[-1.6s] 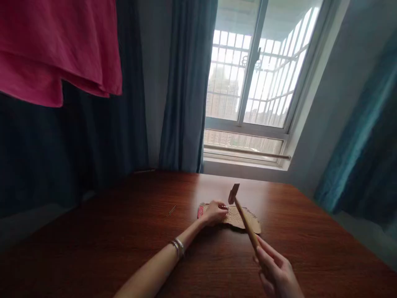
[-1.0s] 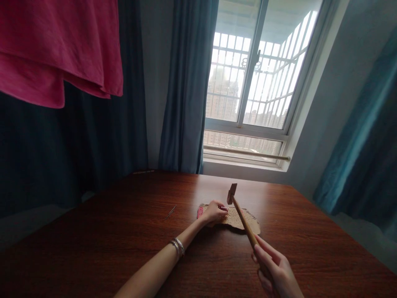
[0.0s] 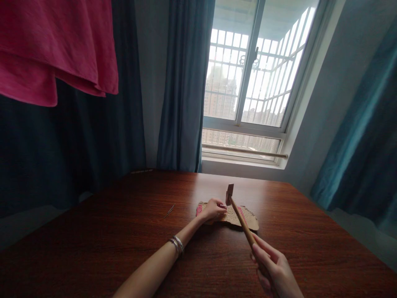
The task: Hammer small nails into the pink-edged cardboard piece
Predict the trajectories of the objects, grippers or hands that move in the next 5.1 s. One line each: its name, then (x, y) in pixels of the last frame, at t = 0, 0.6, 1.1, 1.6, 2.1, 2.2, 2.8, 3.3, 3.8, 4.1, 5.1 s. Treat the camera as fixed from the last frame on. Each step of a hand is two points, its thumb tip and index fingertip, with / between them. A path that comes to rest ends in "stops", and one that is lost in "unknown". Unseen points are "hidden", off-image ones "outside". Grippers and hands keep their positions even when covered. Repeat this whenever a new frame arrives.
wooden-handled hammer: (244, 226) (239, 227) hidden (241, 225) (273, 228) (274, 229) (267, 229) (269, 232) (269, 232) (276, 231) (276, 231)
left hand: (226, 211)/(226, 211) (226, 211)/(225, 211) (226, 211)/(226, 211) (226, 211)/(226, 211) (225, 211)/(225, 211) (225, 211)/(225, 211) (225, 211)/(225, 211) (224, 211)/(225, 211) (224, 211)/(224, 211) (224, 211)/(224, 211) (197, 194)/(195, 194)
right hand: (254, 243)/(249, 232) (252, 243)/(247, 231) (251, 244)/(245, 232) (257, 244)/(256, 231) (283, 245)/(283, 236) (284, 246)/(283, 236) (280, 246)/(276, 237) (281, 248)/(277, 239) (278, 248)/(277, 238) (260, 222)/(255, 218) (238, 214)/(233, 214)

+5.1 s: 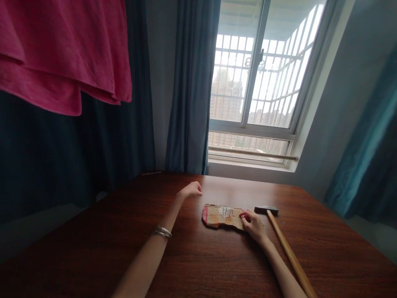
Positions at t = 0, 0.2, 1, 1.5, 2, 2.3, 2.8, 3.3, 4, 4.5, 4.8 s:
small metal nail: hidden hidden hidden (229, 204) (237, 209) (237, 209) (235, 210) (234, 210) stops
left hand: (203, 196)/(202, 196) (184, 211)/(183, 206) (196, 201)/(194, 201) (228, 205)/(229, 205) (237, 209)/(237, 210) (238, 210)/(238, 211) (225, 194)/(227, 198) (224, 196)/(226, 201) (235, 210)/(233, 207) (235, 213)/(235, 211) (235, 213)/(235, 212)
right hand: (244, 218)/(240, 217) (245, 218)/(240, 217) (245, 217)/(240, 217) (239, 212)/(236, 211) (238, 211)/(236, 209) (238, 212)/(236, 208) (237, 210)/(235, 210) (237, 212)/(234, 211) (237, 213)/(233, 212) (236, 215)/(233, 215) (236, 215)/(233, 216)

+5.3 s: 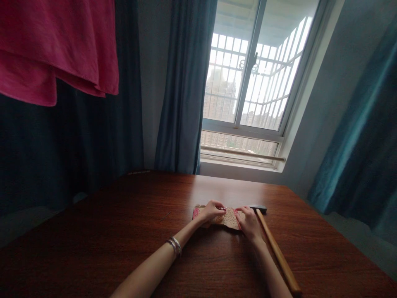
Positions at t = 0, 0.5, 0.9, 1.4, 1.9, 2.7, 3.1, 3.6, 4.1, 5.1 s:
wooden-handled hammer: (269, 234) (269, 234) (270, 232) (252, 229) (245, 228) (245, 227) (245, 227) (244, 229) (247, 229) (276, 234)
right hand: (239, 214)/(235, 210) (276, 249)/(287, 243) (274, 246)/(273, 248) (264, 253)/(259, 237) (254, 250)/(250, 236) (256, 252)/(250, 237) (257, 253)/(251, 239) (254, 253)/(250, 238) (259, 254)/(254, 240) (285, 255)/(288, 247)

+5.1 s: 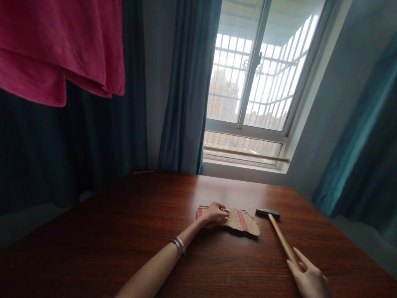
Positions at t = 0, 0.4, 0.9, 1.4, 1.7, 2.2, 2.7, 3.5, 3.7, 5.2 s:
small metal nail: hidden hidden hidden hidden hidden hidden hidden hidden (196, 206) (241, 207)
left hand: (228, 215)/(228, 215) (229, 215)/(229, 215) (229, 215)/(229, 215) (229, 214)/(228, 214) (229, 216)/(229, 215) (204, 200)/(204, 201) (173, 214)/(172, 214) (176, 214)/(176, 215) (194, 206)/(193, 208) (210, 192)/(214, 194)
right hand: (291, 259)/(294, 250) (294, 264)/(295, 258) (279, 239)/(281, 230) (242, 214)/(238, 214) (243, 217)/(237, 215) (243, 218)/(237, 215) (243, 218)/(237, 216) (244, 216)/(238, 213) (248, 213)/(242, 207) (240, 208)/(238, 209)

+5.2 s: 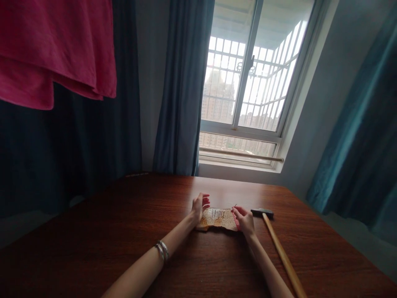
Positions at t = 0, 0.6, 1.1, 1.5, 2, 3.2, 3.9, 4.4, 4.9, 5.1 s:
wooden-handled hammer: (275, 238) (275, 238) (275, 238) (275, 238) (275, 238) (275, 239) (257, 229) (252, 229) (247, 229) (246, 230)
small metal nail: (234, 207) (226, 213) stops
left hand: (205, 194)/(208, 195) (210, 194)/(213, 198) (220, 203)/(221, 205) (227, 214)/(228, 209) (228, 213)/(227, 212) stops
right hand: (234, 208)/(232, 209) (228, 214)/(225, 215) (228, 215)/(225, 215) (227, 215)/(224, 215) (228, 216)/(224, 218) (278, 250)/(284, 250) (261, 244)/(259, 230) unknown

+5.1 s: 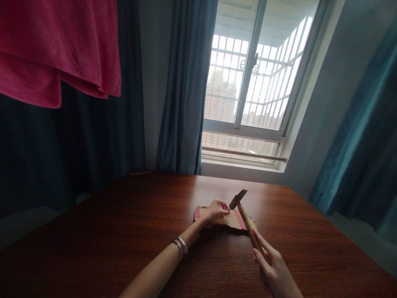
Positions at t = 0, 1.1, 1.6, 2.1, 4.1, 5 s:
wooden-handled hammer: (250, 229) (250, 228) (248, 230) hidden hidden (274, 235)
left hand: (229, 213)/(230, 212) (228, 214)/(229, 212) (229, 214)/(229, 213) (228, 214)/(229, 214) (222, 197)/(220, 197) (207, 212)/(208, 203)

